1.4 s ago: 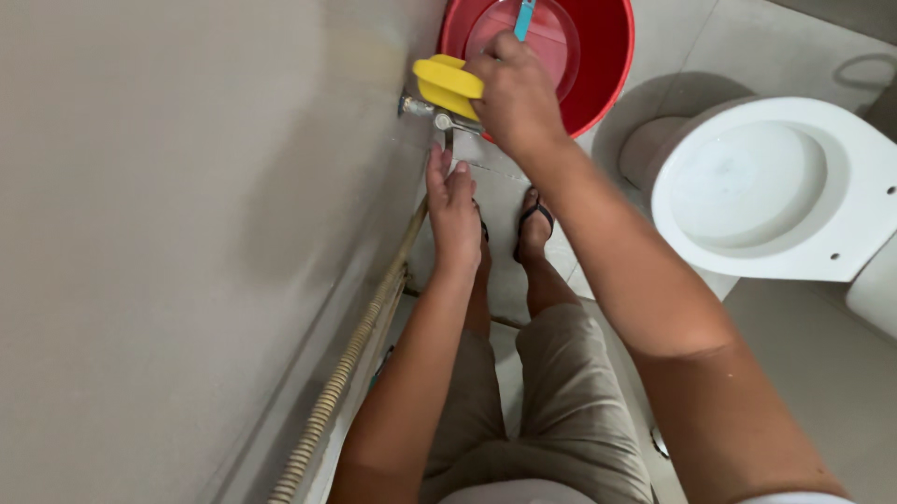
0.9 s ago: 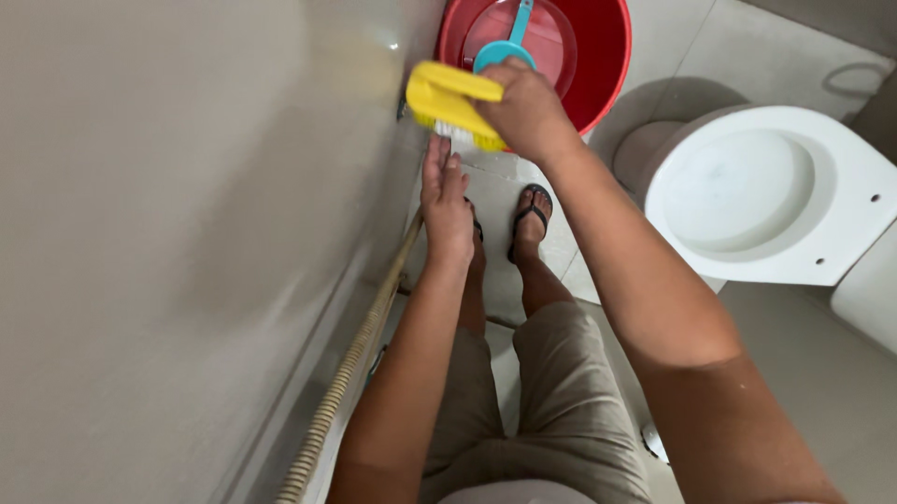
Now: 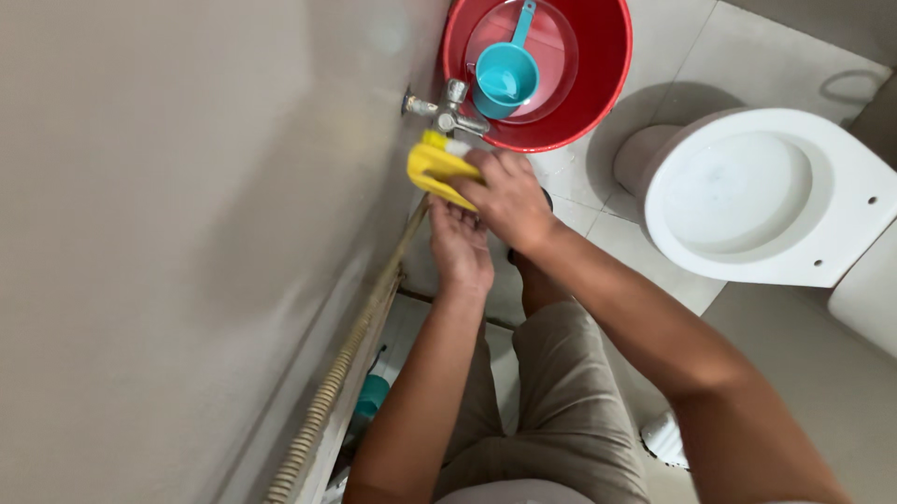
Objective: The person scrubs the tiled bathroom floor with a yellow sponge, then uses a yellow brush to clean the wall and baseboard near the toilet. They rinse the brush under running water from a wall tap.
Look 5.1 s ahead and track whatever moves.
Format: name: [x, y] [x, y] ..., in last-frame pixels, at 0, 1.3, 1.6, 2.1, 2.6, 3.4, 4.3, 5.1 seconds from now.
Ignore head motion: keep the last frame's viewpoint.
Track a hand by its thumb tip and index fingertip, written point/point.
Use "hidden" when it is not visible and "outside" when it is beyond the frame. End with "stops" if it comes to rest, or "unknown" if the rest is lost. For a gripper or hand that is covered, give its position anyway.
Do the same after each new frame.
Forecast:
yellow scrub brush: [442, 171] [445, 155] [464, 125] [523, 114] [491, 137] [504, 161] [483, 174] [501, 147]
beige ribbed shower hose: [350, 350] [337, 351] [339, 347] [346, 337] [343, 319] [352, 315] [335, 308] [345, 309]
left hand: [432, 202]/[452, 179] [425, 196]/[420, 182] [426, 194]/[422, 179] [439, 197]/[434, 183] [462, 186]/[448, 167] [460, 175]/[458, 165] stops
right hand: [469, 200]/[455, 181] [462, 177]/[449, 152] [497, 152]/[501, 128] [553, 126]/[554, 118] [499, 146]/[518, 125] [518, 178]/[532, 141] [497, 185]/[504, 146] [494, 159]/[509, 150]

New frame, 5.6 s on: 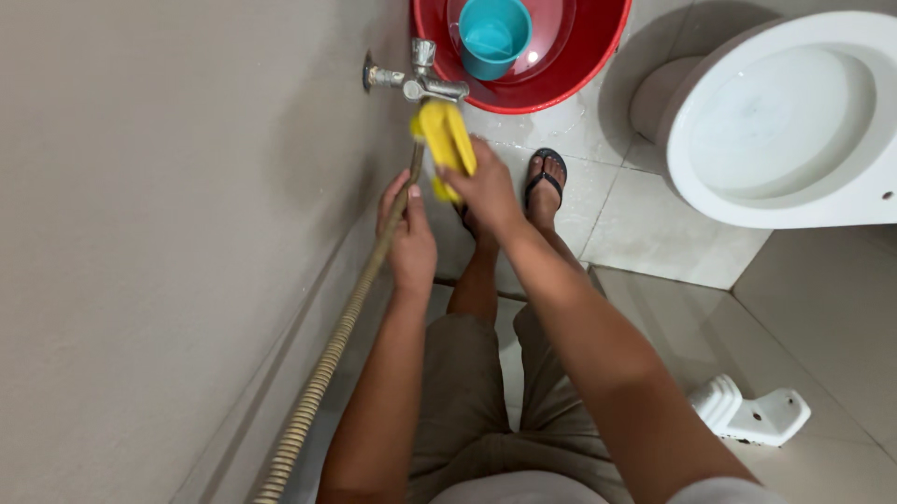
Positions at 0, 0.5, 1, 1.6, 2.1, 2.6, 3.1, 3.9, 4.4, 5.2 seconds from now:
yellow scrub brush: [444, 146] [444, 147] [446, 140] [452, 166] [452, 192] [401, 141] [396, 178] [325, 319] [296, 337] [272, 412]
beige ribbed shower hose: [342, 333] [343, 333] [349, 335] [354, 342] [340, 342] [330, 354] stops
left hand: [414, 194]/[408, 179] [415, 197]/[407, 181] [405, 196]/[399, 181] [406, 199]/[398, 184] [402, 224]/[391, 205] [404, 262]/[398, 245] [391, 325]/[387, 305] [360, 464]/[352, 440] outside outside
right hand: [441, 172]/[457, 141] [446, 173]/[461, 140] [453, 138]/[451, 138] [451, 188]/[465, 163] [455, 200]/[459, 191] [400, 147]/[403, 147] [394, 202]/[407, 181] [320, 351]/[340, 309] [281, 367]/[311, 320] [266, 456]/[289, 395]

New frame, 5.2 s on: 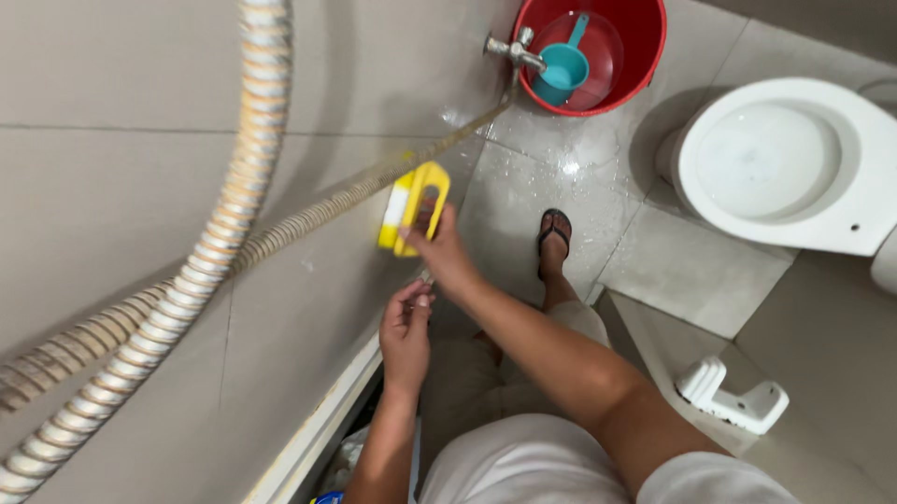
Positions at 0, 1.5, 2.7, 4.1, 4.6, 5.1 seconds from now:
yellow scrub brush: [413, 209] [444, 161] [481, 77] [480, 74] [426, 139] [439, 153]
left hand: [423, 301]/[421, 284] [423, 299]/[423, 284] [433, 288]/[432, 273] [454, 272]/[454, 257] [430, 297]/[430, 281] [420, 329]/[421, 312]
right hand: [406, 231]/[422, 208] [436, 174]/[449, 162] [475, 85]/[479, 81] [477, 79]/[475, 72] [415, 171]/[437, 141] [432, 165]/[435, 157]

